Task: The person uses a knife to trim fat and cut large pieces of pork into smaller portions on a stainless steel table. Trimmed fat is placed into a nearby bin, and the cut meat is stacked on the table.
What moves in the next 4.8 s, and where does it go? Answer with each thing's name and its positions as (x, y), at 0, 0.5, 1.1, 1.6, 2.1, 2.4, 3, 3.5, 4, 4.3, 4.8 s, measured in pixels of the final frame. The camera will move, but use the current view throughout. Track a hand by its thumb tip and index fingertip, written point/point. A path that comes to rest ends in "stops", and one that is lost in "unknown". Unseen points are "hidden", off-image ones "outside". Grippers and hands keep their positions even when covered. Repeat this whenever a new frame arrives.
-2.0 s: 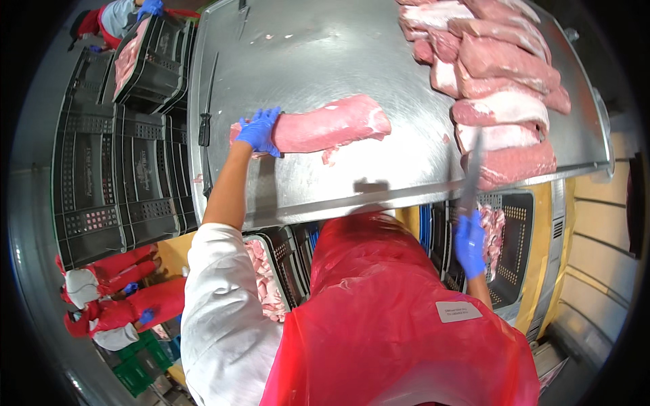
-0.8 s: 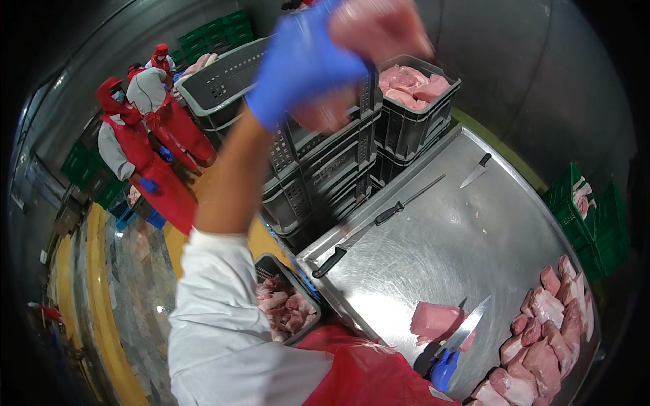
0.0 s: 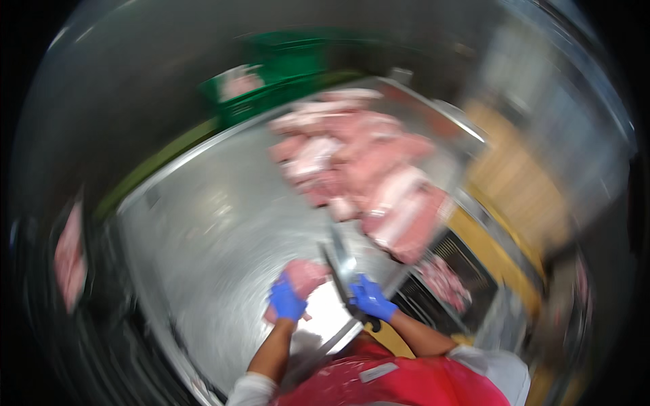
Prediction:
large knife with black handle: (346, 269) (337, 265) (344, 265) (462, 253) (464, 252) (386, 227) (364, 242) (379, 238) (319, 256) (307, 250) (338, 267)
cut pork loin portion: (299, 284) (214, 327) hidden hidden hidden hidden hidden hidden hidden hidden hidden
long pork loin: (420, 228) (420, 228) (420, 228) (420, 228) (413, 237) (345, 283) (289, 292) (260, 286) (269, 280) (265, 284) (265, 284)
left hand: (300, 294)/(292, 280) (225, 318)/(215, 303) unknown
right hand: (350, 289)/(355, 281) (338, 300)/(339, 294) (352, 290)/(350, 278) (458, 264)/(455, 266) (459, 261)/(456, 262) (389, 243)/(387, 242) (367, 251)/(366, 252) (392, 258)/(390, 252) (336, 264)/(325, 247) (321, 258)/(309, 243) (355, 267)/(338, 258)

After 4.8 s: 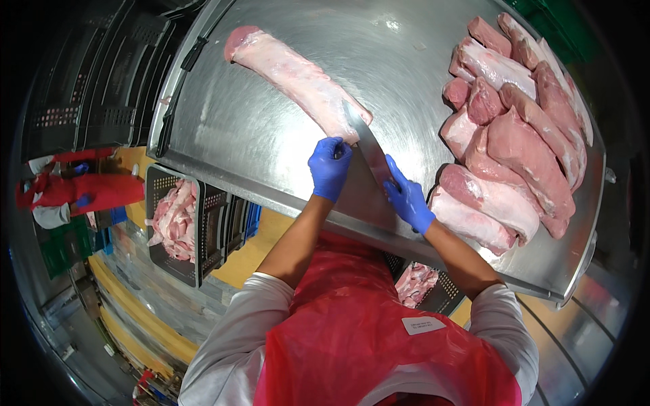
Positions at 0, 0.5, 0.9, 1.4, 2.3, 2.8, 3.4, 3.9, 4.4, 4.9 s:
large knife with black handle: (375, 157) (357, 142) (417, 191) (339, 114) (340, 124) (303, 119) (271, 81) (230, 90) (217, 147) (376, 133)
long pork loin: (300, 81) (299, 80) (301, 79) (298, 76) (309, 76) (316, 89) (312, 89) (247, 98) (253, 117) (253, 117)
long strip of pork fat: hidden hidden hidden hidden (347, 113) (318, 109) (290, 78) (218, 55) hidden (148, 247)
left hand: (345, 144)/(339, 139) (339, 146)/(336, 146) (350, 145)/(343, 136) (341, 145)/(336, 145) (365, 140)/(359, 144) (372, 149)/(365, 147) (375, 135)/(364, 130) outside unknown
right hand: (386, 180)/(387, 152) (372, 172)/(372, 143) (425, 219)/(428, 193) (354, 146)/(357, 118) (342, 166)/(337, 161) (293, 148)/(314, 125) (260, 101)/(284, 81) (226, 106)/(240, 83) (212, 145)/(206, 121) (379, 159)/(392, 133)

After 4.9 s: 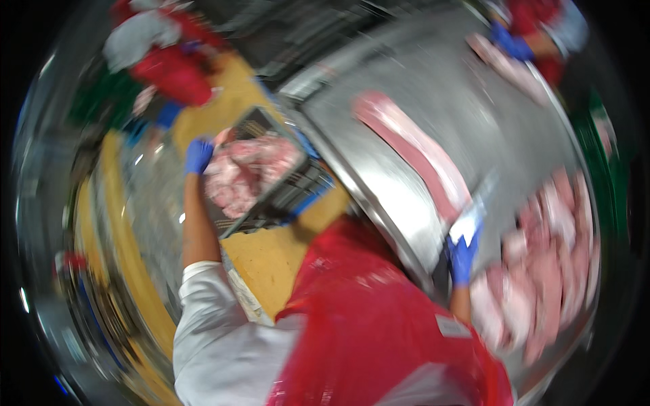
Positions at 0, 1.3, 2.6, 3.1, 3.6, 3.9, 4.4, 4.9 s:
large knife with black handle: (470, 218) (461, 224) (464, 261) (473, 215) (448, 224) (482, 183) (442, 194) (429, 193)
wide strip of pork fat: hidden hidden hidden hidden hidden hidden (454, 183) (439, 175)
left hand: (214, 145)/(212, 139) (464, 200)/(464, 195) (469, 212)/(470, 201) (464, 194)/(458, 192) (471, 203)/(464, 201) (478, 206)/(476, 203) (487, 207)/(483, 205) (494, 207)/(492, 203)
right hand: (461, 237)/(479, 225) (452, 222)/(468, 225) (443, 275)/(462, 272) (463, 222)/(480, 218) (432, 240)/(454, 232) (444, 219)/(446, 212) (427, 219)/(432, 214) (412, 212)/(432, 199)

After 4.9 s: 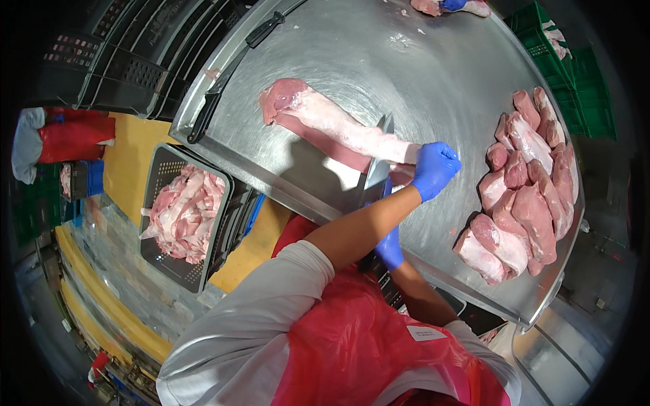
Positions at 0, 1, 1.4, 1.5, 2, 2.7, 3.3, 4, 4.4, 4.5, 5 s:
large knife with black handle: (378, 173) (331, 120) (310, 106) (291, 143) (280, 180) (425, 163) (402, 195) (390, 176) (376, 201) (376, 210) (393, 178)
long pork loin: (335, 130) (359, 129) (357, 129) (341, 135) (346, 133) (346, 133) (338, 123) (333, 125) (336, 126) (335, 127) (337, 141)
wide strip of pork fat: (381, 144) (383, 107) (389, 108) (372, 113) (82, 205) (199, 215) hidden hidden hidden hidden hidden
small pork trimming: hidden hidden hidden hidden hidden hidden hidden hidden (369, 179) (370, 181) (189, 198)
left hand: (458, 163)/(455, 159) (496, 149)/(495, 146) (517, 140)/(515, 139) (515, 125)/(513, 123) unknown
right hand: (367, 201)/(383, 178) (322, 139)/(345, 119) (298, 122)/(301, 116) (286, 147)/(296, 129) (312, 200)/(305, 167) (430, 188)/(435, 162) (411, 219)/(414, 193) (392, 202)/(403, 176) (384, 227)/(390, 198) (381, 232)/(388, 204) (398, 203)/(407, 174)

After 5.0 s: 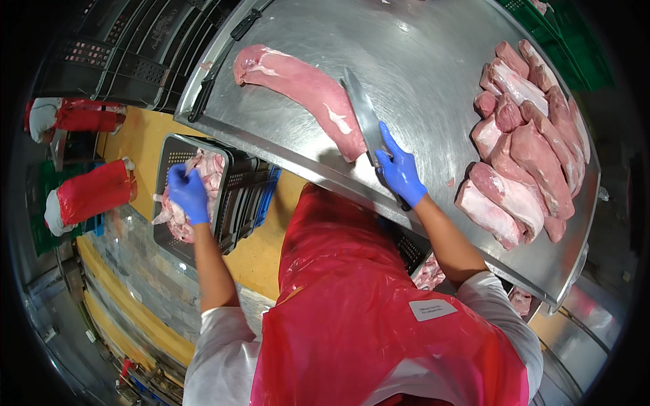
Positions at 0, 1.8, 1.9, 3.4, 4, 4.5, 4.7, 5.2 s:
large knife with black handle: (370, 127) (278, 103) (282, 99) (327, 89) (264, 105) (258, 114) (353, 91) (324, 64)
long pork loin: (308, 91) (308, 91) (308, 91) (306, 96) (307, 89) (302, 85) (302, 85) (317, 78)
thin scrap of pork fat: hidden (316, 119) (299, 111) hidden hidden hidden hidden hidden
small pork trimming: hidden hidden hidden hidden (271, 71) (182, 73) hidden hidden
left hand: (197, 172)/(193, 168) (310, 127)/(309, 128) (279, 130)/(278, 129) (267, 76)/(269, 73) (269, 68)/(262, 64) (179, 82)/(172, 88) (172, 162)/(172, 152) (291, 97)/(302, 60)
right hand: (379, 151)/(383, 122) (300, 136)/(302, 115) (299, 132)/(302, 110) (322, 110)/(337, 90) (258, 117)/(276, 95) (268, 141)/(276, 114) (336, 111)/(359, 95) (327, 91)/(332, 59)

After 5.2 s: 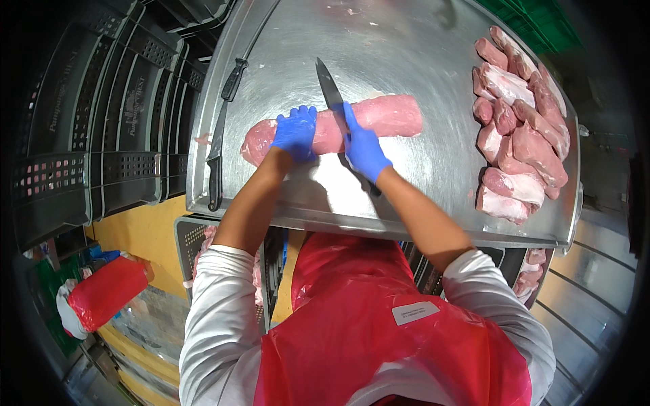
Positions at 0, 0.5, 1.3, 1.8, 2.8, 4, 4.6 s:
large knife with black handle: (340, 114) (327, 124) (416, 145) (449, 178) (444, 189) (482, 303) (482, 232)
long pork loin: (333, 128) (337, 140) hidden hidden hidden hidden hidden
fat-covered pork loin with red end: (515, 186) (515, 186) (515, 186) (515, 186) (515, 186) hidden (425, 149)
left hand: (313, 154)/(311, 110) (314, 160)/(320, 142) unknown
right hand: (352, 143)/(348, 107) (342, 170)/(344, 140) (412, 171)/(427, 140) (440, 196)/(461, 175) (439, 217)/(450, 203) (470, 305)/(470, 303) (469, 250)/(466, 251)

